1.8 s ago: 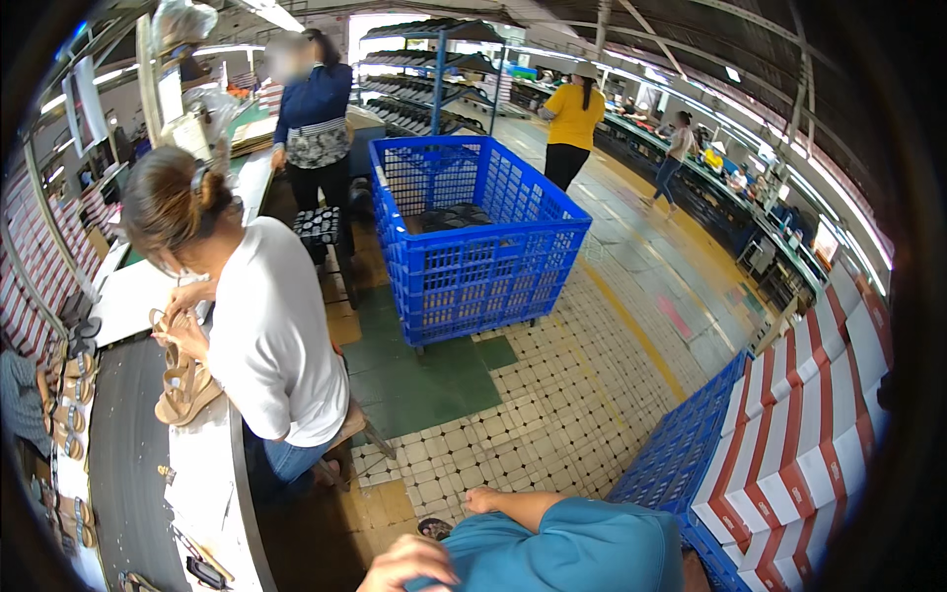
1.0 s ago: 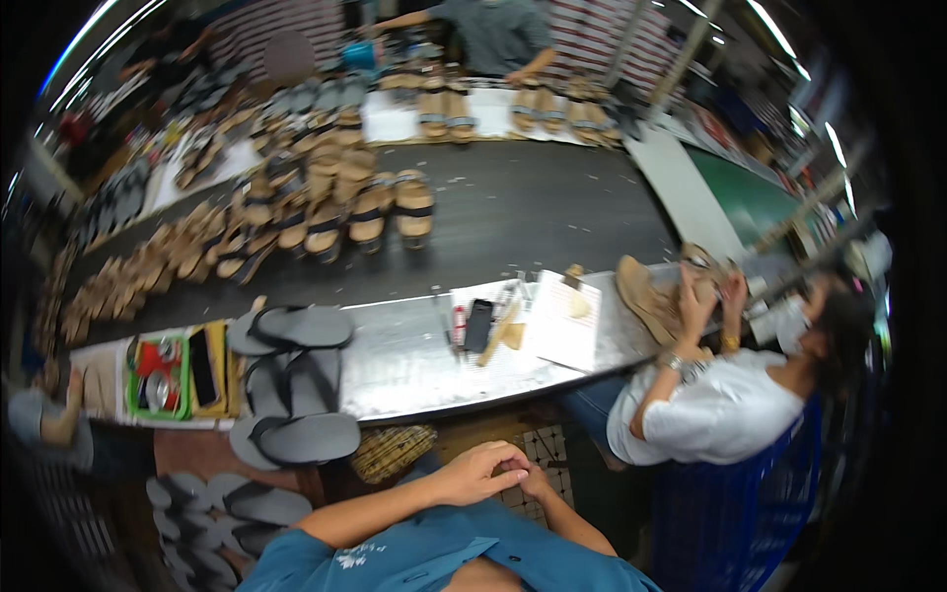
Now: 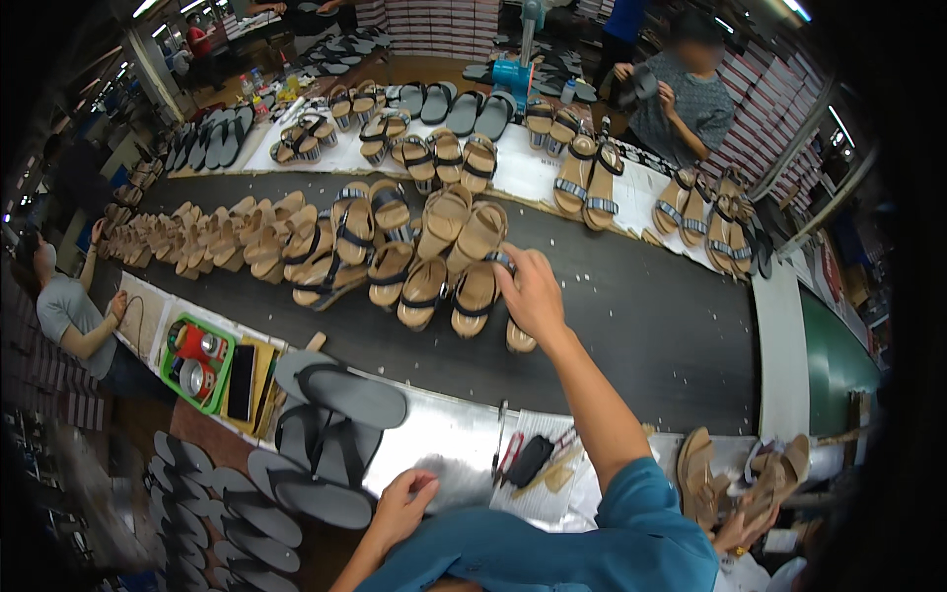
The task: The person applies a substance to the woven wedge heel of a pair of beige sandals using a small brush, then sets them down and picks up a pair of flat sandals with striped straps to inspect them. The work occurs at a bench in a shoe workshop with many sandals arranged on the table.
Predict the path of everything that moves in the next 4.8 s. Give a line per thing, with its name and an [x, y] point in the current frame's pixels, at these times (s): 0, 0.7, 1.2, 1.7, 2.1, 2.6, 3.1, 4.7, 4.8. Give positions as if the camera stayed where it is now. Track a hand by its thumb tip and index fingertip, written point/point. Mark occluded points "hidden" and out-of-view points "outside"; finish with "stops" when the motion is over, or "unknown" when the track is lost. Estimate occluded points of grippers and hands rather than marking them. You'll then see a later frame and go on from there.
beige wedge sandal with buckle (right foot): [479, 237] [515, 308] [480, 470] [482, 469] [469, 464] [486, 484] [468, 490] [428, 496] [426, 491]
beige wedge sandal with buckle (left foot): [444, 222] [437, 324] [431, 464] [430, 464] [415, 468] [413, 473] [413, 473] hidden hidden
left hand: [436, 488]/[432, 480] [412, 417]/[401, 373] [426, 509]/[416, 471] [407, 482]/[404, 459] [389, 485]/[389, 462] [455, 509]/[442, 463] [430, 505]/[414, 455] [381, 508]/[386, 470] [381, 507]/[385, 470]
right hand: [500, 271]/[509, 247] [477, 359]/[472, 347] [448, 535]/[440, 517] [488, 502]/[498, 480] [482, 488]/[487, 471] [505, 515]/[518, 481] [505, 514]/[512, 480] [452, 535]/[464, 485] [449, 536]/[462, 485]

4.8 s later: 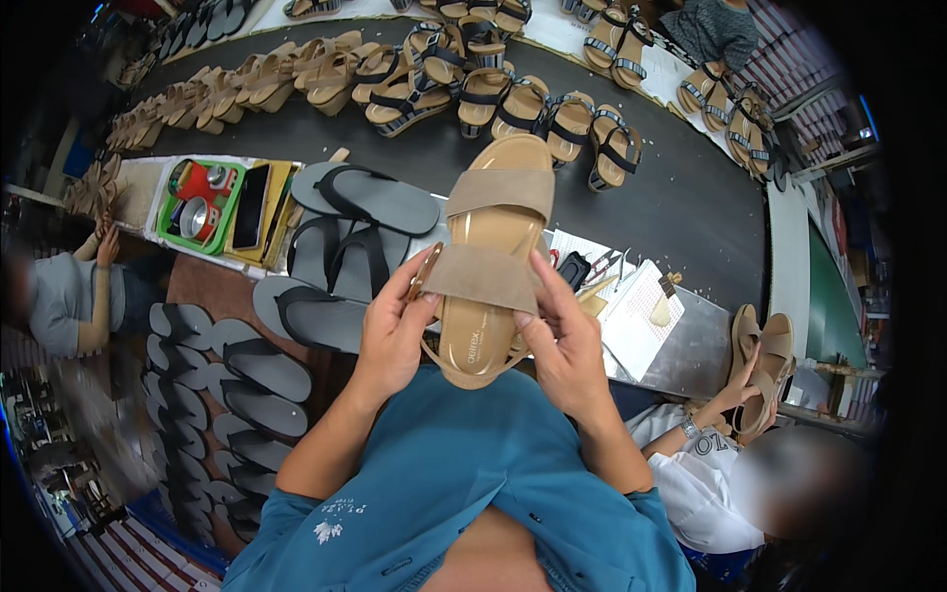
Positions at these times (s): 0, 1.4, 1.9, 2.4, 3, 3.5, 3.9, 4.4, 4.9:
beige wedge sandal with buckle (right foot): [490, 260] [599, 264] [589, 298] [597, 300] [590, 302] [587, 275] [608, 283] [605, 283] [611, 291]
beige wedge sandal with buckle (left foot): hidden [512, 237] [494, 267] [496, 275] [482, 270] [487, 251] [479, 248] [482, 244] [491, 253]
left hand: [431, 290]/[435, 247] [502, 310]/[474, 235] [430, 305]/[471, 280] [442, 307]/[475, 275] [458, 333]/[456, 267] [462, 326]/[425, 255] [436, 314]/[413, 251] [437, 316]/[399, 263] [459, 312]/[421, 260]
right hand: [519, 318]/[532, 253] [585, 318]/[598, 280] [608, 332]/[565, 301] [614, 324]/[561, 303] [599, 353]/[579, 310] [578, 334]/[624, 281] [610, 344]/[666, 286] [606, 357]/[662, 310] [592, 345]/[667, 330]

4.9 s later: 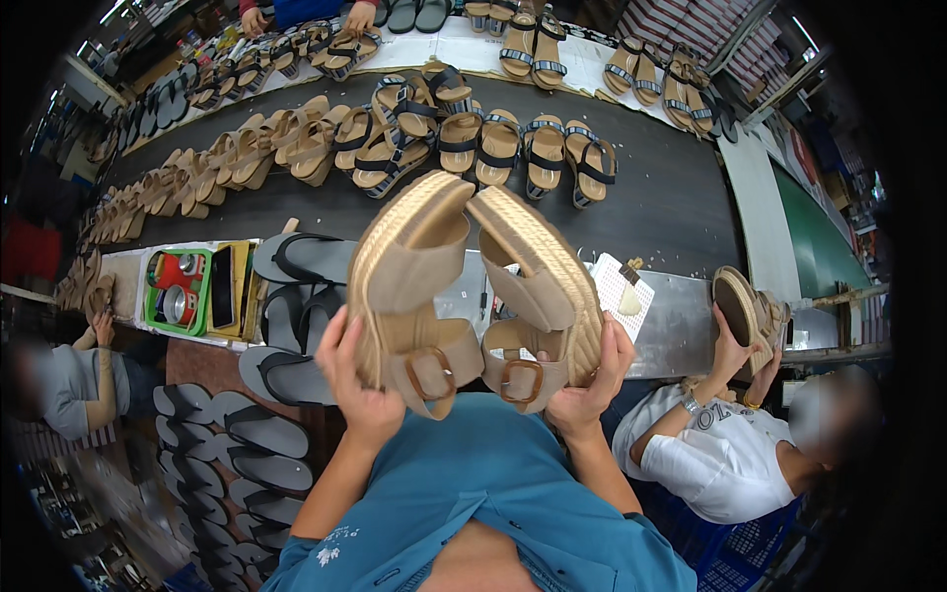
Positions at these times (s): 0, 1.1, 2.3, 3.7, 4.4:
beige wedge sandal with buckle (right foot): [540, 299] [444, 369] [447, 416] [425, 425] [414, 365]
yellowish crepe rubber block: hidden [552, 313] [535, 361] [502, 359] [552, 303]
left hand: [402, 352]/[353, 313] [451, 355]/[402, 237] [511, 427]/[524, 269] [476, 433]/[489, 271] [411, 265]/[415, 212]
right hand: [538, 354]/[604, 322] [546, 315]/[570, 296] [503, 369]/[503, 342] [471, 370]/[469, 328] [540, 300]/[556, 258]

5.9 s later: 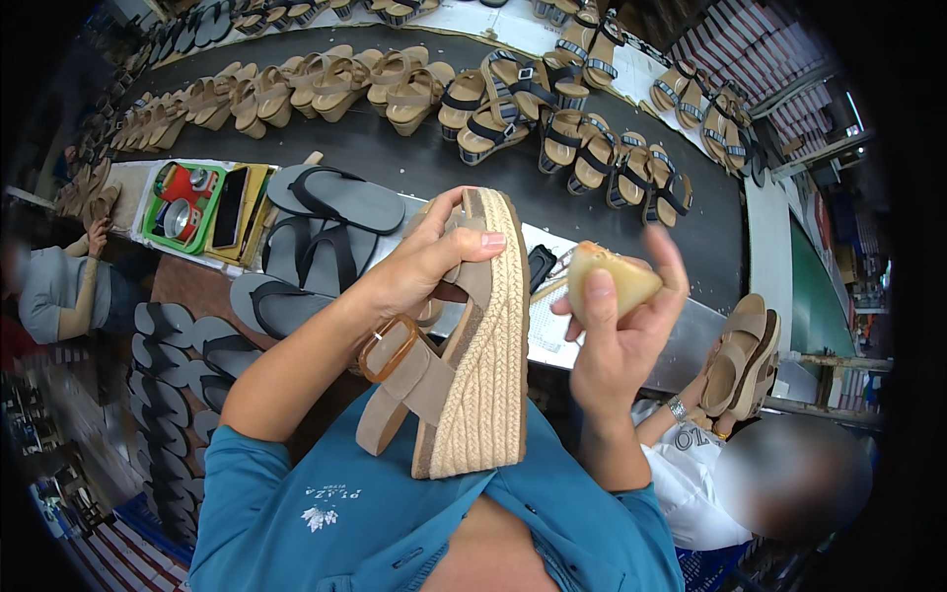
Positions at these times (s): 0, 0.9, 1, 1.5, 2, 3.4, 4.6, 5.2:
beige wedge sandal with buckle (right foot): [466, 340] [542, 236] [546, 233] [492, 246] [477, 253] [450, 235] [482, 265] [528, 297]
yellowish crepe rubber block: [610, 281] hidden hidden hidden [625, 328] [585, 354] [549, 319] [633, 300]
left hand: [501, 233]/[481, 197] [424, 310]/[450, 322] [454, 312]/[480, 301] [458, 222]/[489, 210] [453, 231]/[461, 211] [412, 197]/[448, 193] [469, 269]/[452, 226] [505, 314]/[500, 231]
right hand: [581, 282]/[625, 231] [569, 277]/[596, 234] [580, 273]/[591, 233] [534, 308]/[497, 297] [606, 328]/[654, 300] [562, 359]/[569, 353] [539, 322]/[549, 312] [608, 299]/[629, 290]

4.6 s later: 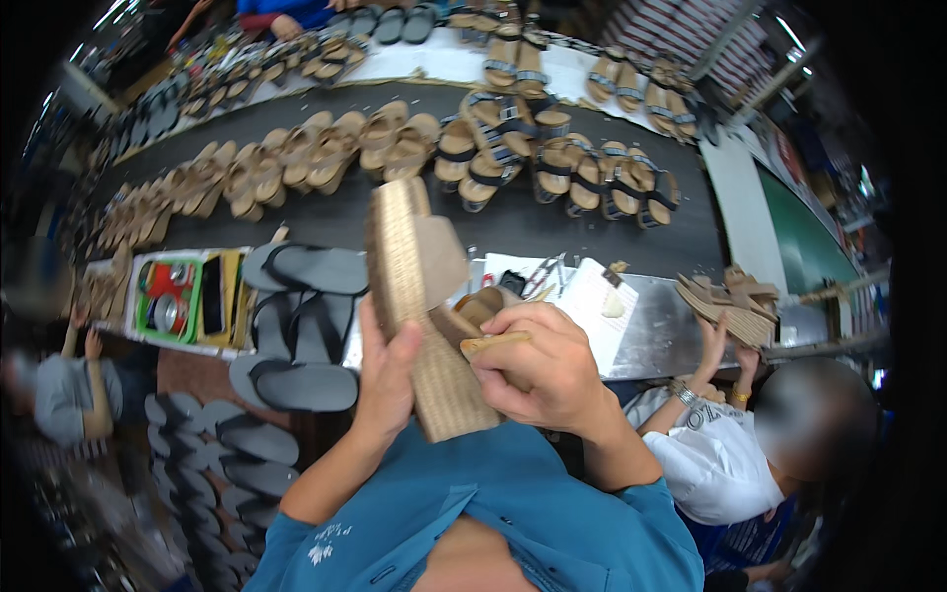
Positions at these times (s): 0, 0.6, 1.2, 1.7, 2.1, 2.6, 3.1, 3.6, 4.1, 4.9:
beige wedge sandal with buckle (right foot): [429, 311] [478, 330] [458, 354] [427, 352] [427, 368] [395, 356] [383, 350] [392, 336] [397, 343] [444, 365]
yellowish crepe rubber block: [496, 348] [575, 309] [493, 272] [475, 350] [466, 309] [470, 260] [445, 349] [458, 346] [515, 317] [517, 329]
left hand: [412, 319]/[398, 280] [452, 354]/[445, 273] [470, 360]/[442, 233] [468, 368]/[394, 268] [464, 392]/[400, 293] [444, 391]/[359, 295] [442, 374]/[359, 305] [436, 354]/[368, 283] [435, 352]/[418, 210] [476, 369]/[471, 237]
right hand: [489, 352]/[491, 342] [550, 315]/[568, 300] [482, 269]/[477, 244] [452, 331]/[459, 314] [437, 318]/[449, 304] [439, 249]/[449, 238] [425, 344]/[430, 326] [443, 351]/[448, 330] [487, 323]/[486, 274] [498, 346]/[501, 320]

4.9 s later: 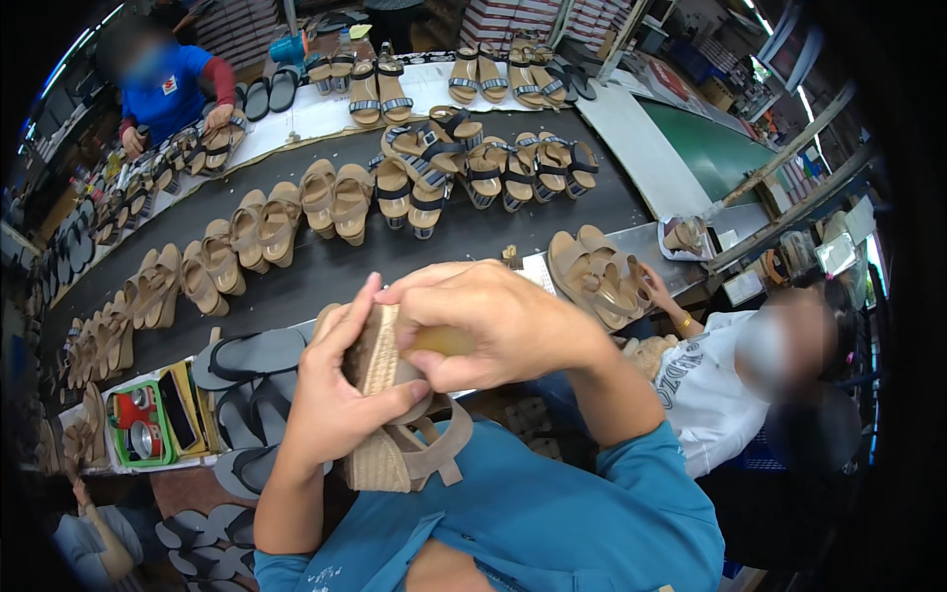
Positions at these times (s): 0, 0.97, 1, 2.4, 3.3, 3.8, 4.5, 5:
beige wedge sandal with buckle (right foot): [392, 397] [366, 416] [365, 419] [289, 463] [319, 425] [336, 420] [290, 458] [260, 508]
yellowish crepe rubber block: [440, 343] [432, 384] [430, 388] [467, 344] [467, 344] hidden hidden hidden
small black tray: [360, 339] [360, 339] [360, 339] [360, 339] [360, 339] [287, 357] [228, 372] [136, 492]
left hand: [421, 390]/[376, 278] [401, 420]/[369, 303] [401, 421]/[368, 305] [207, 425]/[210, 391] [245, 383]/[246, 349] [273, 372]/[270, 327] [238, 443]/[223, 391] [219, 507]/[197, 464]
right hand: [429, 364]/[421, 341] [401, 385]/[401, 374] [401, 392]/[402, 380] [471, 282]/[463, 275] [443, 326]/[442, 322] [454, 305]/[447, 311] [308, 329]/[312, 312] [209, 412]/[215, 398]

